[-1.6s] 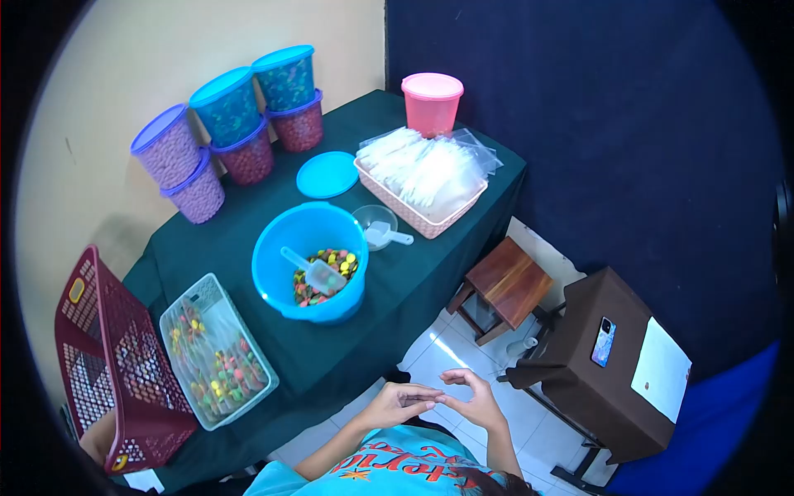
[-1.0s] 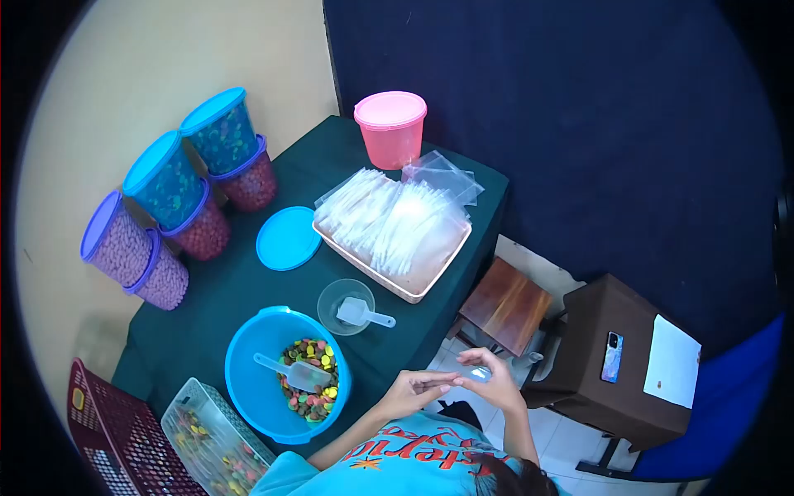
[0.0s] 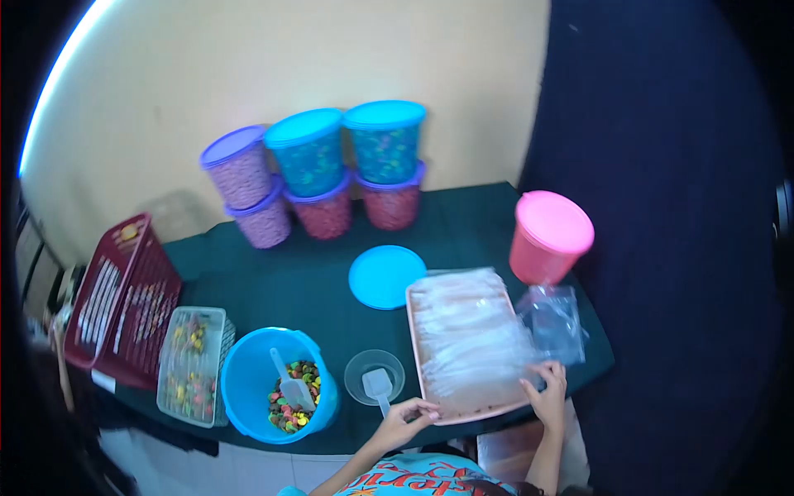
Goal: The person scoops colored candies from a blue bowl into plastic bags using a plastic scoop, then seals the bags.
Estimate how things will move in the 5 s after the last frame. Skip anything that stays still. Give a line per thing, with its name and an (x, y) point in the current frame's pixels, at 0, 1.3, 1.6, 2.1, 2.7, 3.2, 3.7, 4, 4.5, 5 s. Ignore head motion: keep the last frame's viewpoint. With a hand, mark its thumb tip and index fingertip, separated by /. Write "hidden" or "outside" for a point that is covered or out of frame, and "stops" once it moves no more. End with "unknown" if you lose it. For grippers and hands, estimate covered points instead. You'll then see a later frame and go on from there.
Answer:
clear zip bag: hidden (202, 462) (190, 454) (207, 422) (208, 382) (239, 356) (231, 377) (234, 388) (231, 392) (248, 398)
left hand: (435, 416)/(438, 409) (245, 490)/(192, 439) (212, 482)/(175, 428) (243, 441)/(179, 395) (238, 424)/(196, 384) (243, 410)/(234, 392) (194, 405)/(155, 378) (202, 395)/(205, 387) (194, 406)/(195, 403) (180, 414)/(171, 417)
right hand: (525, 385)/(531, 369) (202, 446)/(203, 441) (197, 465)/(196, 452) (215, 425)/(214, 423) (253, 390)/(251, 385) (257, 392)/(256, 387) (270, 383)/(282, 383) (278, 394)/(283, 388) (285, 387)/(284, 384) (294, 396)/(293, 394)

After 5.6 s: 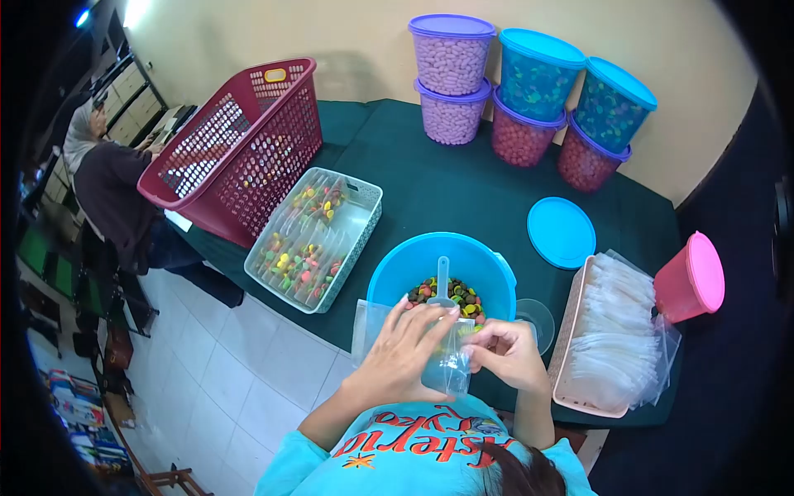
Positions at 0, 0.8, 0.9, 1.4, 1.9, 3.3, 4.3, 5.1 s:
clear zip bag: (419, 350) (348, 316) (346, 315) (355, 336) (377, 348) (417, 298) (364, 339) (385, 309)
translucent plastic candy scoop: (442, 298) (445, 314) (448, 315) (440, 293) (422, 307) (457, 287) (445, 304) (462, 290)
left hand: (450, 392)/(456, 313) (349, 337)/(357, 280) (346, 340)/(358, 280) (347, 371)/(361, 295) (381, 383)/(377, 309) (434, 337)/(427, 259) (366, 375)/(373, 309) (394, 348)/(391, 274)
right hand: (466, 351)/(464, 345) (439, 299)/(443, 289) (446, 301)/(452, 290) (439, 288)/(442, 284) (431, 308)/(425, 302) (463, 293)/(479, 287) (442, 300)/(443, 293) (473, 277)/(490, 281)

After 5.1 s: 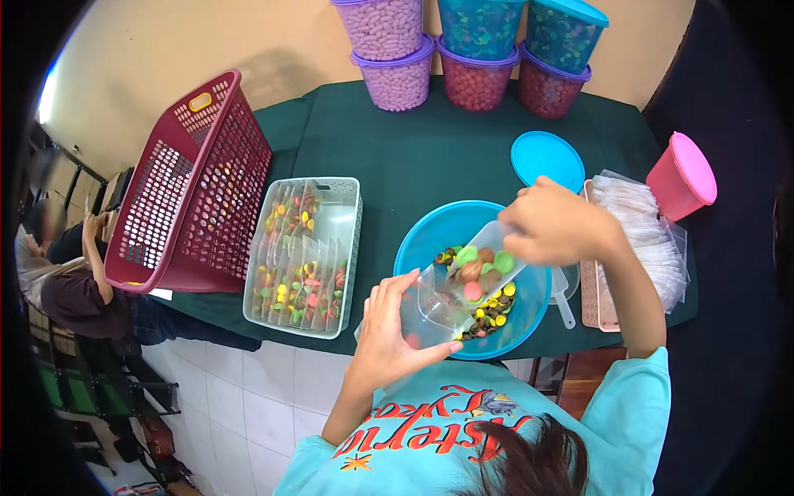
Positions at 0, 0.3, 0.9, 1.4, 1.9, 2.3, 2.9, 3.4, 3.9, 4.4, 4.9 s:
clear zip bag: (428, 312) (466, 322) (425, 352) (481, 305) (508, 312) (504, 349) (455, 407) (327, 471) (259, 472) (244, 458) (209, 380)
translucent plastic candy scoop: (488, 258) (480, 280) (494, 275) (484, 276) (474, 277) stops
left hand: (452, 349)/(420, 273) (485, 348)/(448, 278) (453, 351)/(384, 305) (466, 296)/(427, 244) (461, 281)/(466, 283) (469, 312)/(473, 311) (440, 358)/(440, 353) (325, 425)/(330, 420) (281, 448)/(278, 442) (260, 441)/(258, 440) (228, 378)/(225, 373)
right hand: (514, 247)/(528, 244) (515, 269)/(524, 255) (510, 263)/(515, 248) (504, 262)/(503, 265) (518, 265)/(510, 277) (499, 300)/(498, 303) (450, 351)/(454, 348) (333, 423)/(334, 419) (283, 442)/(279, 437) (279, 430)/(278, 426) (254, 353)/(259, 349)

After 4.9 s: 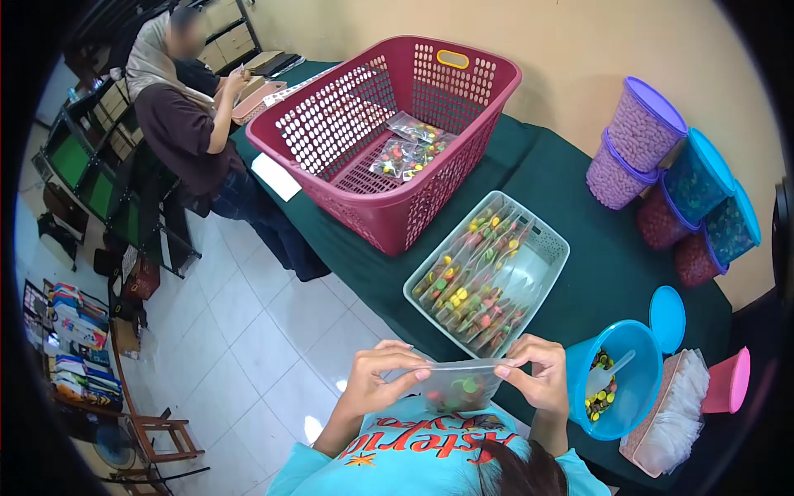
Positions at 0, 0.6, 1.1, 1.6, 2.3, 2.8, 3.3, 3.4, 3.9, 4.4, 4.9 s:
clear zip bag: (459, 384) (516, 294) (534, 239) (518, 233) (560, 279) hidden hidden hidden hidden hidden hidden
clear zip bag: hidden hidden hidden hidden hidden hidden hidden hidden (671, 449) (687, 448) (676, 439)
left hand: (425, 372)/(427, 366) (464, 329)/(464, 302) (458, 356)/(474, 337) (440, 360)/(463, 348) (472, 465)/(472, 448) outside outside/(631, 490) (624, 491)/(639, 476) (632, 486)/(640, 467) (657, 478)/(664, 455) (645, 482)/(648, 475)
right hand: (494, 368)/(504, 367) (536, 325)/(537, 308) (543, 266)/(541, 257) (507, 252)/(515, 255) (494, 418)/(495, 412) outside outside outside (664, 455)/(671, 450) (688, 456)/(684, 460) (673, 452)/(670, 455)

